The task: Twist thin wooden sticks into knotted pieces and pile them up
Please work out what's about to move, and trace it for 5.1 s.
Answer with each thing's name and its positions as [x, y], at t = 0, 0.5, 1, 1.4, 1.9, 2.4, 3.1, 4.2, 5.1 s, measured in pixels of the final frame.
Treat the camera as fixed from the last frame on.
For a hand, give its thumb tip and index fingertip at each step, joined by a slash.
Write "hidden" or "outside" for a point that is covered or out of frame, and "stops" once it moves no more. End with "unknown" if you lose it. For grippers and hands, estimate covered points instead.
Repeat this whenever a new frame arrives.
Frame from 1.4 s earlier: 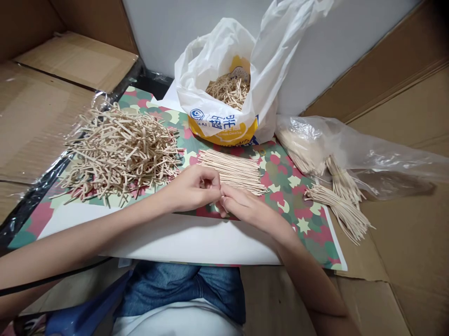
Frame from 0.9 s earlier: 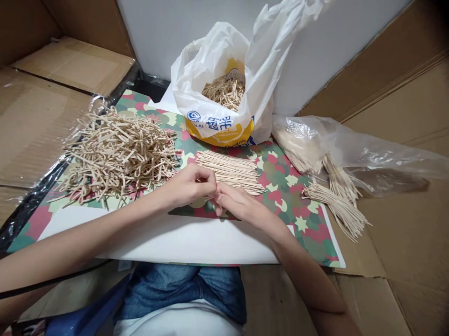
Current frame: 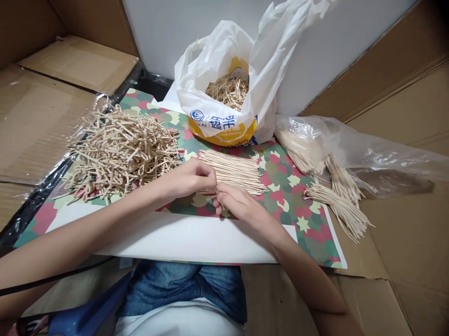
thin wooden stick: [216, 192] [216, 191] [221, 191] [224, 190] [225, 187] [227, 182] hidden hidden hidden
left hand: [215, 187]/[213, 193] [216, 187]/[214, 192] [221, 187]/[217, 190] [226, 184]/[218, 190] [221, 178]/[217, 183] [221, 179]/[219, 184] [212, 178]/[213, 179] [208, 162]/[208, 165] [221, 186]/[220, 195]
right hand: [219, 196]/[217, 208] [219, 197]/[216, 208] [224, 191]/[228, 201] [227, 191]/[232, 205] [232, 191]/[239, 207] [234, 187]/[236, 200] [249, 166]/[244, 169] [245, 164]/[240, 167] [231, 190]/[232, 196]

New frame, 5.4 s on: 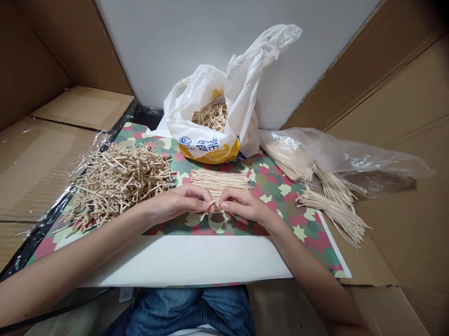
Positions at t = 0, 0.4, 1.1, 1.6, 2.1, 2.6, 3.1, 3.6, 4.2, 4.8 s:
thin wooden stick: [214, 203] [215, 199] [215, 197] [215, 196] [213, 195] [210, 189] [216, 194] [217, 189] [214, 190] [218, 193]
left hand: [211, 206]/[213, 210] [213, 202]/[221, 199] [215, 199]/[220, 196] [213, 197]/[219, 198] [213, 194]/[214, 201] [199, 182]/[201, 183] [214, 197]/[216, 205] [203, 187]/[205, 187] [203, 188]/[204, 190] [206, 195]/[204, 199]
right hand: [222, 205]/[223, 211] [218, 206]/[218, 210] [217, 202]/[218, 205] [216, 201]/[216, 202] [214, 202]/[211, 202] [222, 200]/[223, 206] [222, 194]/[223, 200] [230, 189]/[232, 195] [227, 194]/[227, 198] [236, 196]/[238, 200]

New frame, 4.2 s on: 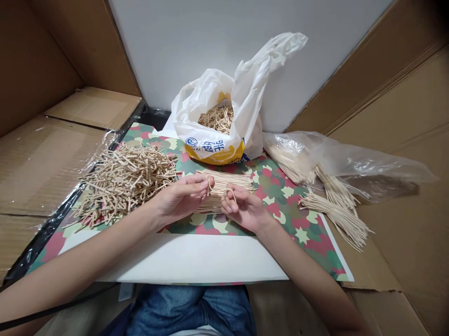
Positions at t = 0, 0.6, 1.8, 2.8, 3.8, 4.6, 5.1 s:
thin wooden stick: [220, 189] [224, 193] [224, 198] [220, 200] stops
left hand: [210, 187]/[211, 189] [213, 194]/[211, 198] [224, 196]/[221, 199] [218, 203]/[221, 205] [223, 201]/[221, 201] [216, 201]/[217, 203] [221, 201]/[219, 207]
right hand: [233, 194]/[232, 197] [242, 196]/[243, 200] [228, 200]/[230, 204] [222, 200]/[227, 205] [224, 203]/[228, 207] [221, 206]/[222, 208] [226, 201]/[224, 201]

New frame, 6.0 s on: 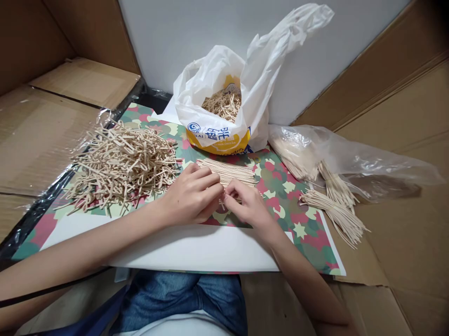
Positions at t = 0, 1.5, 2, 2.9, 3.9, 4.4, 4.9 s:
thin wooden stick: [223, 197] [226, 185] [229, 188] [224, 190] [224, 200] [223, 203] [229, 200]
left hand: [219, 195]/[216, 195] [222, 185]/[222, 187] [222, 186]/[222, 190] [229, 200]/[223, 197] [223, 201]/[220, 191] [225, 213]/[223, 204] [228, 207]/[223, 210]
right hand: [225, 196]/[228, 201] [235, 194]/[230, 190] [238, 191]/[236, 195] [233, 194]/[236, 203] [233, 191]/[231, 201] [224, 202]/[227, 208] [236, 193]/[236, 202]

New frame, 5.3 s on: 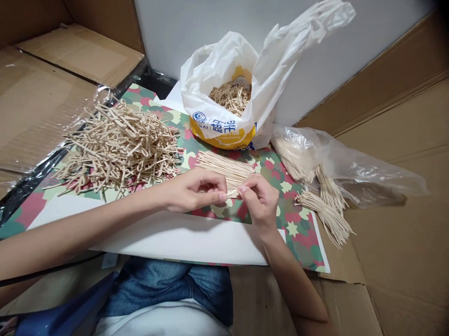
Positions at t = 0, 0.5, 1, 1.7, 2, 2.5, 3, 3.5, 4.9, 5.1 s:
thin wooden stick: [232, 193] [230, 194] [231, 188] [228, 193] [230, 190] [225, 194] [225, 197] [225, 200] [56, 126] hidden
left hand: [232, 201]/[223, 206] [228, 202]/[218, 207] [223, 191]/[220, 193] [220, 188]/[217, 191] [227, 189]/[223, 196] [222, 204]/[219, 209] [219, 212]/[211, 216] [220, 212]/[211, 217] [99, 131]/[100, 123] [49, 105]/[27, 69]
right hand: [243, 186]/[243, 197] [242, 187]/[242, 197] [241, 178]/[240, 187] [237, 190]/[236, 189] [236, 188]/[235, 187] [220, 201]/[228, 216] [222, 201]/[230, 217] [225, 201]/[234, 213] [242, 175]/[239, 186] [244, 172]/[243, 178]

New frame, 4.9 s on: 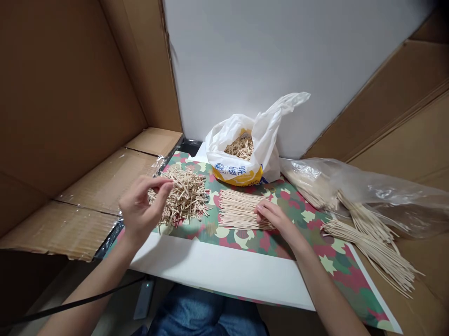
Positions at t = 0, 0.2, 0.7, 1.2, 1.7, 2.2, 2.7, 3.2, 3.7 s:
thin wooden stick: hidden hidden hidden hidden hidden [255, 218] [262, 208] [332, 188] [257, 219]
left hand: [173, 188]/[174, 184] [152, 178]/[147, 165] [230, 201]/[230, 200] [229, 195]/[227, 197] [235, 198]/[233, 201] [238, 202]/[238, 212] [241, 215]/[239, 216] [245, 206]/[242, 207] [246, 212]/[245, 218]
right hand: [257, 205]/[257, 215] [260, 203]/[260, 208] [269, 195]/[266, 192] [262, 198]/[258, 198] [256, 203]/[253, 199] [255, 208]/[256, 212] [266, 200]/[267, 205] [332, 184]/[331, 189] [259, 219]/[262, 225]

